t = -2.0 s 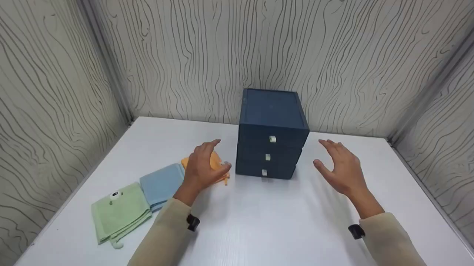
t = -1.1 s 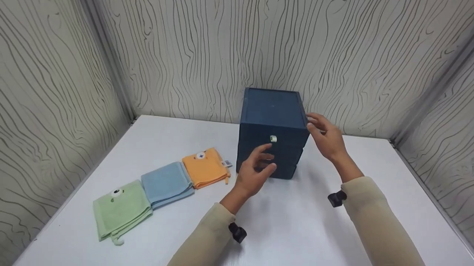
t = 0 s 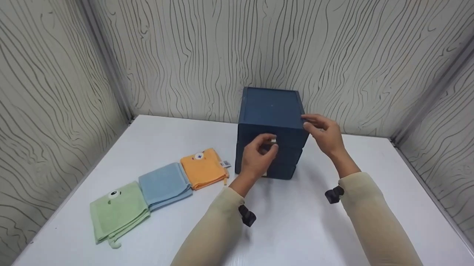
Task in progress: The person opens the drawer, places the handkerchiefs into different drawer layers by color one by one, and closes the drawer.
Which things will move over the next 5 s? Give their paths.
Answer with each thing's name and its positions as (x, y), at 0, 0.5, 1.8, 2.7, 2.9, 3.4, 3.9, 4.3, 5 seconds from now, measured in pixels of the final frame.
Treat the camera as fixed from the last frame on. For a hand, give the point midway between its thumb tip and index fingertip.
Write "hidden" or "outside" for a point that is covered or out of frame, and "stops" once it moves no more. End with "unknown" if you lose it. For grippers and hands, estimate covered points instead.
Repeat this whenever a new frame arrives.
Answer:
dark blue plastic drawer: (276, 136) (275, 137) (275, 147) (276, 153) (277, 155) (277, 158) stops
left hand: (282, 148) (281, 149) (285, 165) (286, 178) (286, 180) (286, 186) (286, 187) stops

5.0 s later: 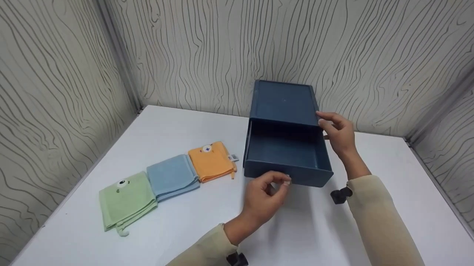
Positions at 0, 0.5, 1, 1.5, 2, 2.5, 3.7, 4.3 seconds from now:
left hand: (295, 188) (293, 189) (277, 187) (251, 176) (244, 167) (240, 168) (225, 173) (224, 176)

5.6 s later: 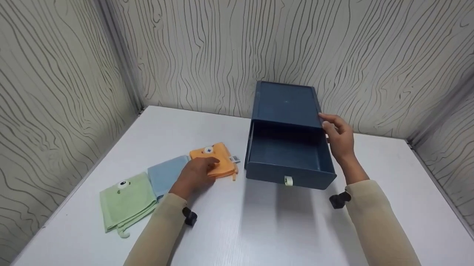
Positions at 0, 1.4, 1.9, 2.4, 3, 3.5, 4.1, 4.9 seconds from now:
orange folded handkerchief: (213, 161) (216, 157) (215, 156) (214, 154) (219, 149) (218, 143) (216, 137) (219, 127)
left hand: (222, 177) (218, 171) (219, 172) (222, 169) (222, 161) (220, 153) (216, 139) (216, 128)

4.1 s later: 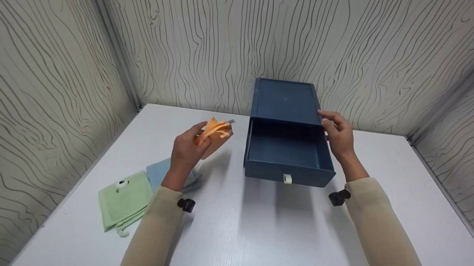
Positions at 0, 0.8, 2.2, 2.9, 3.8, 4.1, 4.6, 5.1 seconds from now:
orange folded handkerchief: (215, 135) (217, 125) (280, 113) (297, 122) (303, 137) (304, 144) (302, 145) (295, 141)
left hand: (214, 137) (214, 126) (269, 122) (287, 128) (302, 146) (300, 148) (298, 148) (295, 144)

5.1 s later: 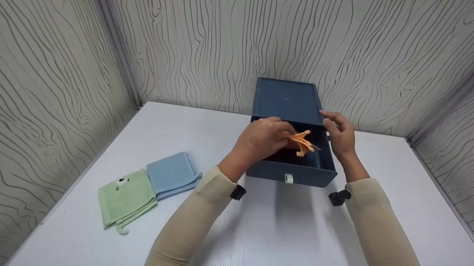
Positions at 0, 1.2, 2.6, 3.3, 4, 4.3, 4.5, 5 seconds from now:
orange folded handkerchief: (296, 141) (291, 144) (283, 140) stops
left hand: (296, 144) (294, 152) (299, 185) (300, 191) (298, 189) (298, 187) (297, 184) (296, 174)

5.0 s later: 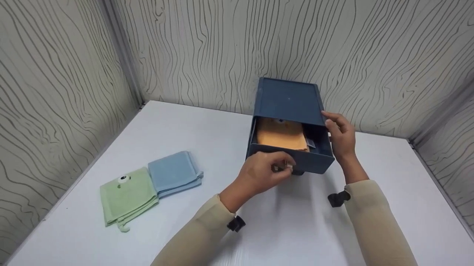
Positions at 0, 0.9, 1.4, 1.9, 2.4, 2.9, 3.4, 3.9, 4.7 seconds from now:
dark blue plastic drawer: (292, 151) (291, 141) (290, 136) (290, 133) stops
left hand: (297, 174) (295, 158) (295, 152) (296, 149) (297, 148) (285, 148) (275, 149) (256, 146) (221, 145)

